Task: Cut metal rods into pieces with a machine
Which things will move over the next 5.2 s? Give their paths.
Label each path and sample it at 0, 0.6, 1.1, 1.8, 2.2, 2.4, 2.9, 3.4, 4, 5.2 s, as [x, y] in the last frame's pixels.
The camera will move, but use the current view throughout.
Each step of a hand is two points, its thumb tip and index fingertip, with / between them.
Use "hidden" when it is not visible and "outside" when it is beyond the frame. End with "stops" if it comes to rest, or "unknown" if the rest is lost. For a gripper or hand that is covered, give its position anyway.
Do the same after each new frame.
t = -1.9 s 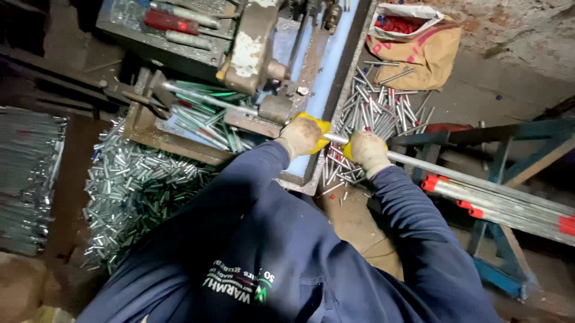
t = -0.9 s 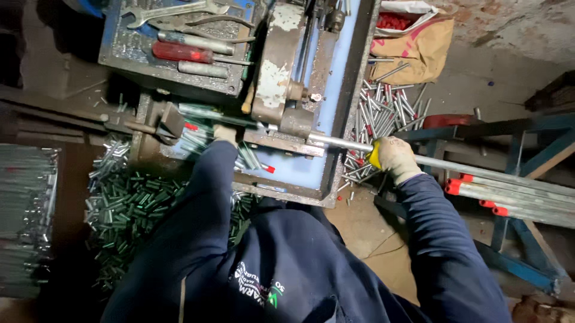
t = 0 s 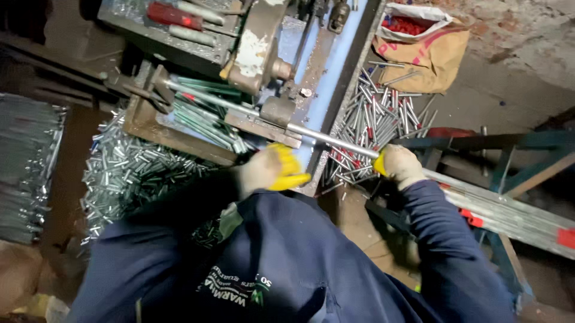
long metal rod with red tape: [370, 153] [388, 153] [408, 161] [374, 159] [366, 152] [366, 150] [404, 159] [374, 157] [390, 155] [376, 156]
left hand: [308, 177]/[298, 171] [335, 141]/[328, 133] [334, 143]/[329, 129] [330, 146]/[325, 137] [334, 143]/[327, 139] [334, 142]/[327, 140] [335, 139]/[326, 132] [328, 148]/[321, 142] [331, 139]/[324, 133] [329, 144]/[320, 138]
right hand: [387, 156]/[388, 160] [388, 152]/[390, 154] [427, 170]/[433, 170] [355, 147]/[355, 149] [358, 146]/[359, 148] [357, 145]/[361, 148] [387, 160]/[403, 152] [406, 168]/[404, 171] [404, 157]/[406, 162] [360, 149]/[360, 153]

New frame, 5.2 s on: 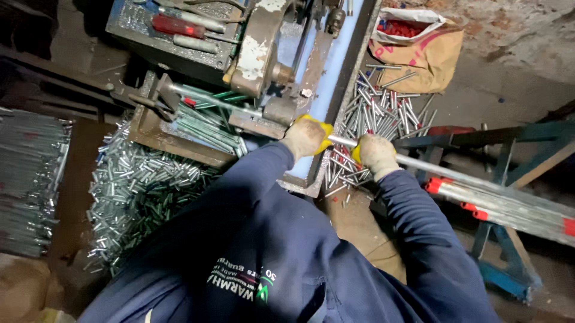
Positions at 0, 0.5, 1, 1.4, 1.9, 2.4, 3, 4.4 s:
long metal rod with red tape: [377, 153] [368, 148] [412, 155] [383, 156] [384, 151] [400, 152] [378, 152] [352, 145]
left hand: [329, 142]/[321, 138] [333, 140]/[327, 138] [334, 138]/[326, 131] [330, 144]/[320, 137] [332, 139]/[325, 135] [331, 135]/[324, 130] [329, 146]/[325, 133] [224, 100]/[220, 99]
right hand: [361, 146]/[361, 150] [366, 143]/[367, 148] [374, 154]/[388, 146] [399, 159]/[403, 161] [402, 159]/[405, 160] [402, 154]/[410, 154] [373, 154]/[375, 154] [357, 140]/[364, 144]

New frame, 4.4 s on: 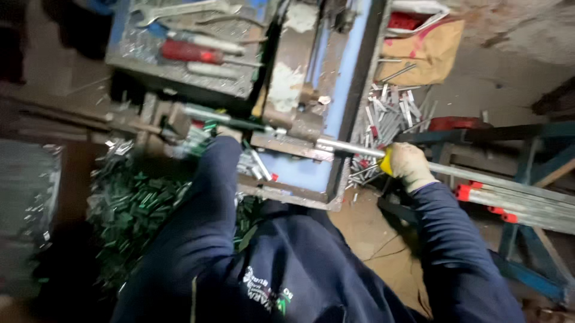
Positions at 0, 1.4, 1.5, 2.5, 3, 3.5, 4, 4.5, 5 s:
long metal rod with red tape: [379, 154] [390, 153] [390, 154] [424, 159] [446, 177] [417, 170] [406, 166] [398, 160] [424, 162]
left hand: [238, 114]/[233, 112] [227, 137]/[226, 133] [228, 135]/[228, 133] [258, 156]/[250, 153] [375, 176]/[380, 152] [365, 169]/[367, 152] [362, 157]/[352, 150] [365, 157]/[356, 151] [366, 152]/[356, 145]
right hand: [385, 150]/[392, 153] [419, 160]/[421, 159] [421, 160]/[425, 158] [428, 158]/[427, 160] [454, 177]/[452, 178] [395, 168]/[393, 167] [385, 156]/[384, 161] [388, 150]/[387, 156] [418, 166]/[432, 155]

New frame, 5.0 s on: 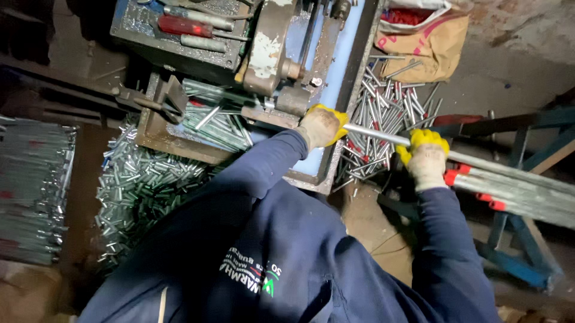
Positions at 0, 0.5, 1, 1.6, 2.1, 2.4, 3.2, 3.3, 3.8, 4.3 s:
long metal rod with red tape: [404, 143] [383, 146] [390, 145] [424, 149] [390, 145] [386, 143] [377, 137] [381, 137] [387, 147] [387, 143]
left hand: [347, 132]/[338, 126] [341, 142]/[332, 136] [341, 137]/[334, 130] [345, 131]/[337, 124] [342, 139]/[339, 127] [341, 137]/[337, 128] stops
right hand: [400, 148]/[413, 137] [418, 158]/[418, 157] [422, 147]/[420, 152] [448, 159]/[456, 157] [389, 147]/[387, 146] [378, 137]/[377, 141] [383, 136]/[382, 139] [388, 139]/[391, 138] [419, 157]/[426, 156] [420, 151]/[422, 154]

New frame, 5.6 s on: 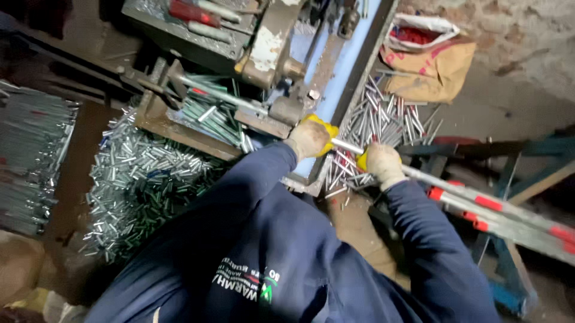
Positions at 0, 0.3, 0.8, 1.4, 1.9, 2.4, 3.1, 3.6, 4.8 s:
long metal rod with red tape: [379, 159] [379, 151] [379, 148] [386, 155] [383, 150] [405, 148] [385, 158] [374, 149] [379, 158]
left hand: [334, 144]/[331, 136] [338, 139]/[333, 134] [340, 136]/[332, 132] [338, 139]/[329, 133] [337, 140]/[330, 132] [340, 131]/[333, 125] [339, 143]/[333, 135] [336, 139]/[331, 135] [336, 144]/[328, 137]
right hand: [370, 153]/[371, 156] [374, 145]/[375, 150] [373, 147]/[379, 148] [408, 169]/[421, 165] [418, 162]/[418, 166] [415, 157]/[420, 156] [362, 152]/[364, 151] [365, 142]/[365, 145] [406, 174]/[414, 172]

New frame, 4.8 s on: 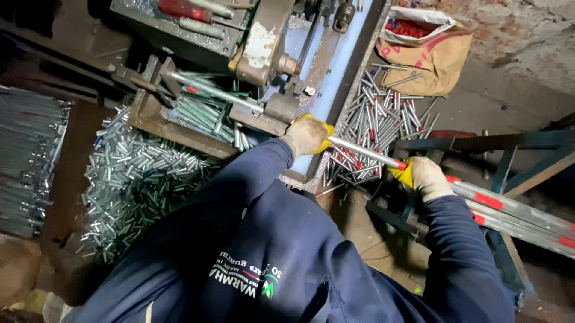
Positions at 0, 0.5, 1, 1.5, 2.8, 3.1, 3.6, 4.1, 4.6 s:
long metal rod with red tape: [374, 155] [374, 145] [411, 154] [376, 155] [405, 156] [372, 154] [371, 145] [396, 147] [388, 156]
left hand: [331, 142]/[323, 135] [334, 134]/[327, 129] [336, 130]/[327, 123] [329, 139]/[324, 131] [336, 135]/[326, 127] [333, 143]/[323, 134] [334, 137]/[326, 129] [333, 129]/[327, 125] [332, 141]/[325, 132]
right hand: [401, 170]/[408, 169] [407, 158]/[407, 158] [420, 162]/[427, 160] [353, 152]/[358, 149] [382, 151]/[400, 150] [393, 168]/[402, 169] [406, 154]/[406, 158] [398, 150]/[403, 151] [397, 169]/[401, 160]

